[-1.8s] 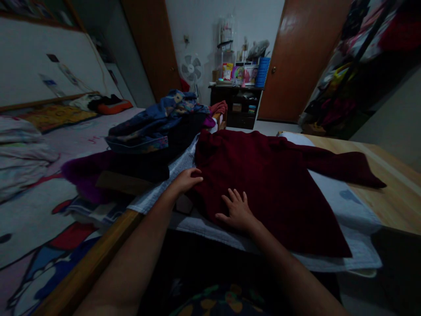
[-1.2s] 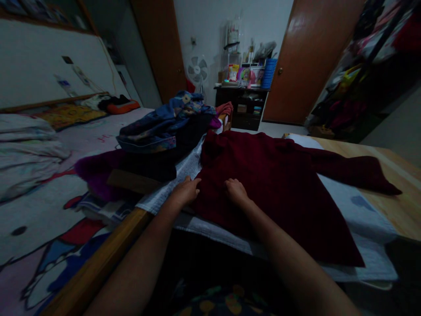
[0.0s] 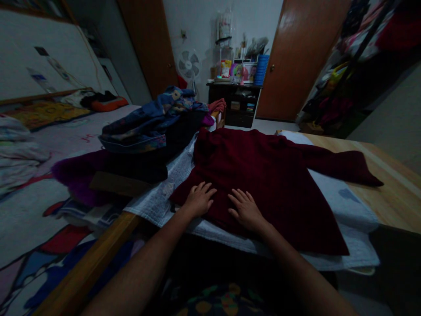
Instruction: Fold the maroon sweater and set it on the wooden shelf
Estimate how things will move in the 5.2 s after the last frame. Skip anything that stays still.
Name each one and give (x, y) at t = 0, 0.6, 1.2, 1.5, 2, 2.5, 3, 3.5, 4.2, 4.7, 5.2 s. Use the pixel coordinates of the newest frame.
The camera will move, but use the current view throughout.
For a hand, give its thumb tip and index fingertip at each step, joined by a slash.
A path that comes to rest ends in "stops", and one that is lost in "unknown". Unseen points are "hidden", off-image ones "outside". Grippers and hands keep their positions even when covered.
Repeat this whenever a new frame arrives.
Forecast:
left hand: (211, 201)/(217, 191) (230, 223)/(236, 216) (236, 226)/(243, 226) (233, 228)/(241, 229) (242, 234)/(246, 227) (246, 230)/(249, 229) (247, 233)/(248, 236) (243, 231)/(245, 231) (245, 231)/(248, 229) (242, 235)/(247, 235) (245, 235)/(249, 234)
right hand: (230, 210)/(227, 196) (246, 232)/(239, 216) (251, 230)/(250, 230) (253, 234)/(248, 231) (260, 237)/(253, 231) (256, 239)/(253, 228) (253, 234)/(250, 228) (258, 232)/(255, 229) (254, 235)/(249, 227) (256, 231)/(250, 227) (257, 227)/(249, 223)

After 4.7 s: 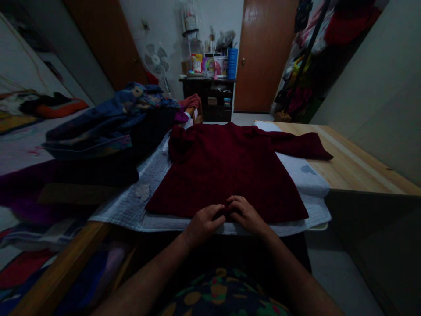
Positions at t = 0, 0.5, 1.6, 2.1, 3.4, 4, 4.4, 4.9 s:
left hand: (221, 220)/(225, 219) (224, 219)/(227, 218) (222, 222)/(228, 215) (218, 175)/(221, 173) (222, 154)/(219, 146) (222, 155)/(216, 148) (227, 145)/(227, 140) (227, 145)/(226, 140)
right hand: (233, 214)/(228, 212) (234, 210)/(226, 208) (221, 174)/(224, 164) (218, 173)/(218, 164) (227, 160)/(230, 154) (230, 145)/(233, 141) (230, 146)/(233, 142) (230, 146)/(229, 142)

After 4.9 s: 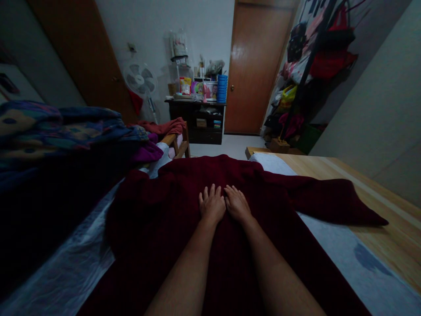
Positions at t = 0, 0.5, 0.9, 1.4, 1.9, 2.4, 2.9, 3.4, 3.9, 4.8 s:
right hand: (226, 197)/(223, 188) (230, 175)/(236, 170) (241, 162)/(243, 162) (241, 171)/(243, 167) (242, 165)/(244, 163) (232, 165)/(231, 159) (229, 171)/(235, 166) (225, 192)/(225, 183) (218, 195)/(217, 186) (214, 197)/(216, 186)

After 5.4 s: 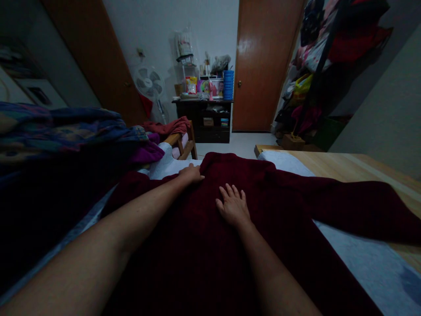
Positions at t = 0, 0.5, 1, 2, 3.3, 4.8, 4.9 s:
maroon sweater: (228, 229) (228, 229) (227, 229) (226, 251) (228, 247) stops
left hand: (205, 178)/(199, 170) (193, 158)/(195, 157) (218, 178)/(216, 169) (163, 202)/(171, 188) (152, 217)/(156, 179) (182, 200)/(188, 172) (174, 209)/(171, 176)

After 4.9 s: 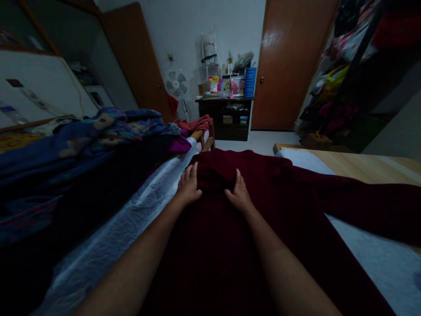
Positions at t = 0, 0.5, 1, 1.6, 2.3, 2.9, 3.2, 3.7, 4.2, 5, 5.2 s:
maroon sweater: (241, 225) (243, 225) (243, 225) (244, 224) (245, 223) (240, 230) (238, 232) (241, 229) stops
left hand: (199, 190)/(198, 164) (181, 187)/(183, 187) (182, 187)/(184, 183) (190, 197)/(193, 196) (199, 202)/(187, 195) (193, 210)/(183, 198) (191, 209)/(182, 199) (244, 226)/(239, 206) (246, 233)/(240, 208) (239, 249)/(239, 225) (231, 269)/(233, 238)
right hand: (228, 190)/(237, 169) (230, 190)/(232, 171) (228, 192)/(229, 175) (228, 192)/(229, 177) (227, 192)/(230, 179) (228, 195)/(234, 183) (242, 211)/(251, 198) (249, 209)/(257, 196) (259, 195)/(266, 186) (274, 260)/(280, 238) (276, 277)/(282, 250)

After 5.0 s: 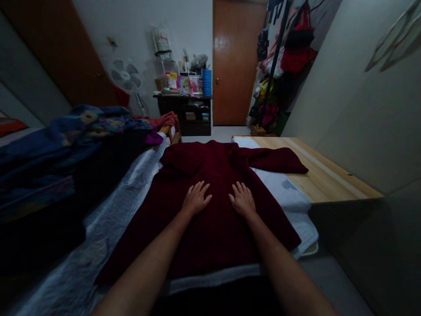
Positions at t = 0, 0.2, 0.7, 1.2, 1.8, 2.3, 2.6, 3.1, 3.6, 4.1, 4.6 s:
left hand: (211, 196)/(209, 185) (207, 205)/(206, 192) (203, 227)/(202, 209) (209, 242)/(209, 218) (205, 237)/(205, 224) (201, 237)/(202, 223) (201, 233)/(202, 216) (193, 178)/(196, 163) (168, 155)/(168, 149) (170, 177)/(173, 169) (186, 167)/(189, 170)
right hand: (230, 195)/(233, 185) (231, 202)/(234, 190) (233, 219)/(234, 205) (222, 235)/(221, 215) (209, 214)/(207, 200) (207, 188)/(206, 181) stops

